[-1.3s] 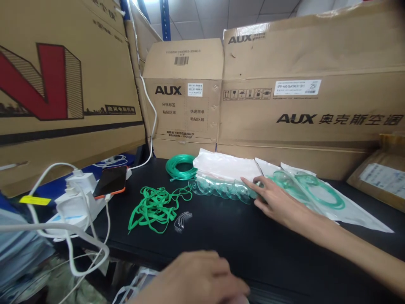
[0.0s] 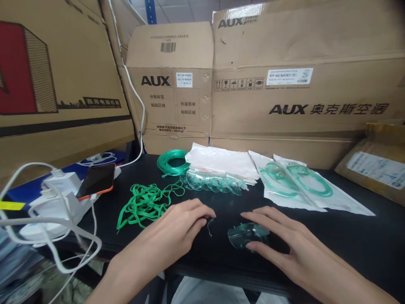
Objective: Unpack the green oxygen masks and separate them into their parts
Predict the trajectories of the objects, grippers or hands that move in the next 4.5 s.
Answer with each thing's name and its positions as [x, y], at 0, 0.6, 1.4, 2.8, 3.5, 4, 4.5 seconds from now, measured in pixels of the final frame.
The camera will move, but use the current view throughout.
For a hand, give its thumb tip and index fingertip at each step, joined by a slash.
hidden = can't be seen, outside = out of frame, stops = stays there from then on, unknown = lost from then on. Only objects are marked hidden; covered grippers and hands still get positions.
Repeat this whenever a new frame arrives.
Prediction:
clear green oxygen mask: [247, 236] [259, 214] [262, 221] [259, 195] [258, 197] [261, 198] [265, 194]
metal nose clip: [209, 225] [240, 207] [247, 213] [255, 184] [252, 184] [252, 181] [256, 182]
left hand: [205, 220]/[215, 219] [231, 200]/[238, 211] [245, 212]/[247, 212] [254, 187]/[256, 187] [254, 181]/[259, 178] [253, 185]/[259, 175] [256, 183]/[259, 176]
right hand: [249, 244]/[238, 216] [251, 215]/[248, 205] [251, 216]/[248, 212] [254, 197]/[254, 185] [252, 192]/[249, 182] [256, 185]/[251, 185] [259, 189]/[259, 183]

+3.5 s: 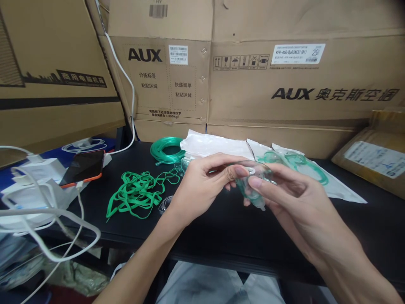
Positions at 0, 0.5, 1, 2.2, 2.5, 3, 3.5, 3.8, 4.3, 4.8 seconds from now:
clear green oxygen mask: [254, 186] [256, 186] [261, 183] [259, 180] [255, 178] [251, 183] [251, 174] [248, 180] [237, 206] [237, 208]
metal nose clip: [251, 171] [251, 168] [255, 169] [257, 164] [254, 164] [250, 167] [244, 162] [237, 183] [229, 206] [228, 208]
green elastic strap: [169, 177] [169, 177] [169, 177] [169, 177] [169, 177] [169, 177] [169, 177] [169, 177] [169, 177] [154, 172]
left hand: [253, 168]/[258, 165] [251, 172]/[259, 161] [255, 170]/[259, 162] [251, 158]/[249, 179] [247, 160]/[244, 177] [249, 171]/[238, 180] [251, 161]/[257, 175] [259, 174]/[260, 183] [173, 171]/[168, 169] [154, 137]/[160, 141]
right hand: [250, 179]/[247, 169] [256, 172]/[249, 172] [257, 177]/[258, 170] [272, 161]/[262, 166] [266, 160]/[253, 164] [260, 166]/[254, 168] [252, 177]/[250, 162] [246, 187]/[239, 167] [237, 213]/[228, 197] [237, 215]/[228, 197]

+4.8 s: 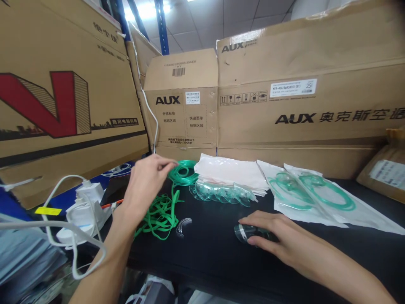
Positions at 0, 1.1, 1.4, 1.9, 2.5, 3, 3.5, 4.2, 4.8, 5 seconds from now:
clear green oxygen mask: [252, 233] [285, 231] [285, 230] [282, 219] [272, 202] [268, 201] [268, 200] [262, 204] [265, 211] [266, 211]
metal nose clip: [242, 232] [274, 228] [275, 229] [271, 215] [263, 191] [264, 191] [264, 186] hidden hidden hidden
green elastic strap: [175, 194] [240, 237] [241, 238] [241, 234] [243, 229] [244, 231] [245, 232] [245, 231] [260, 234] [258, 231]
left hand: [176, 165]/[179, 168] [231, 221]/[240, 227] [235, 231]/[242, 238] [235, 220]/[238, 226] [252, 204]/[250, 207] [255, 204]/[255, 211] [257, 204]/[261, 210] [261, 198]/[259, 213] stops
right hand: [252, 240]/[242, 221] [279, 232]/[270, 215] [282, 236]/[270, 217] [275, 220]/[267, 206] [267, 204]/[262, 184] [264, 205]/[261, 184] [265, 202]/[266, 184] [263, 201]/[260, 200] [266, 202]/[264, 209] [271, 199]/[269, 205]

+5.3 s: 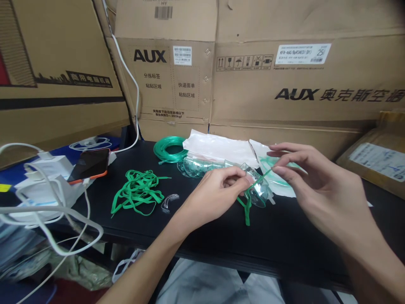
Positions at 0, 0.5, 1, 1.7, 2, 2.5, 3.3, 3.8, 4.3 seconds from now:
clear green oxygen mask: [258, 187] [255, 181] [255, 186] [266, 176] [277, 175] [268, 178] [263, 178] [270, 186] [264, 195]
green elastic strap: [249, 198] [246, 202] [241, 202] [249, 192] [247, 192] [243, 195] [242, 196] [243, 192] [246, 192]
left hand: [254, 178]/[251, 191] [257, 178]/[252, 193] [219, 186]/[217, 183] [231, 171]/[236, 169] [228, 169]/[237, 167] [243, 172]/[248, 170] [239, 175]/[247, 174] [246, 174]/[258, 175] [251, 179]/[264, 179]
right hand: [278, 167]/[277, 171] [257, 185]/[255, 160] [256, 196]/[250, 172] [271, 185]/[265, 160] [280, 183]/[273, 156] [271, 191]/[266, 160] [262, 195]/[263, 167] [273, 170]/[264, 167] [262, 181]/[260, 180]

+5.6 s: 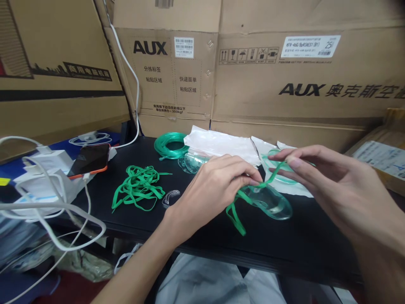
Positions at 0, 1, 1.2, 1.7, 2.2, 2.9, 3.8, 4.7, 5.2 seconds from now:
clear green oxygen mask: [269, 201] [262, 171] [261, 171] [258, 170] [268, 175] [266, 175] [265, 176] [319, 158] [314, 181]
metal nose clip: hidden [267, 179] [268, 180] [276, 183] [285, 185] [281, 182] [280, 184] hidden hidden
green elastic strap: [241, 203] [237, 179] [238, 179] [241, 184] [251, 192] [252, 193] [251, 194] [294, 184] [296, 209]
coiled green oxygen tube: hidden hidden hidden hidden hidden hidden [168, 132] [223, 133] [251, 209]
left hand: [254, 177]/[259, 183] [252, 176]/[250, 176] [249, 176]/[249, 178] [238, 168]/[236, 183] [226, 158]/[225, 172] unknown
right hand: [288, 160]/[282, 158] [254, 176]/[252, 155] [250, 181]/[254, 158] [251, 179]/[260, 153] [256, 180]/[255, 163] [255, 179]/[252, 163] [253, 180]/[251, 166] [317, 165]/[313, 148] [312, 184]/[294, 162]

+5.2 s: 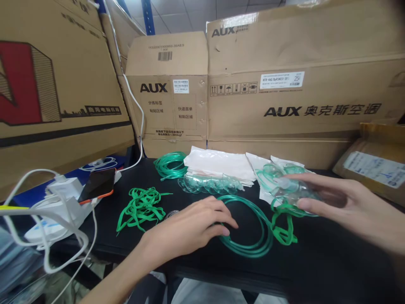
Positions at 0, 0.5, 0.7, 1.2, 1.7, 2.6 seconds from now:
clear green oxygen mask: [296, 196] [273, 203] [269, 209] [259, 216] [259, 209] [258, 212]
green elastic strap: [285, 223] [258, 223] [255, 231] [246, 237] [248, 228] [248, 233]
coiled green oxygen tube: [246, 225] [227, 224] [222, 225] [222, 227] [225, 226] [227, 229]
left hand: [230, 230]/[237, 228] [236, 214]/[238, 216] [236, 208]/[236, 207] [233, 213]/[235, 210] [237, 205]/[237, 215] [235, 203]/[236, 208]
right hand: [293, 198]/[280, 178] [262, 210]/[254, 191] [257, 216]/[250, 198] [246, 224]/[240, 207] [248, 214]/[241, 197] [248, 206]/[267, 227]

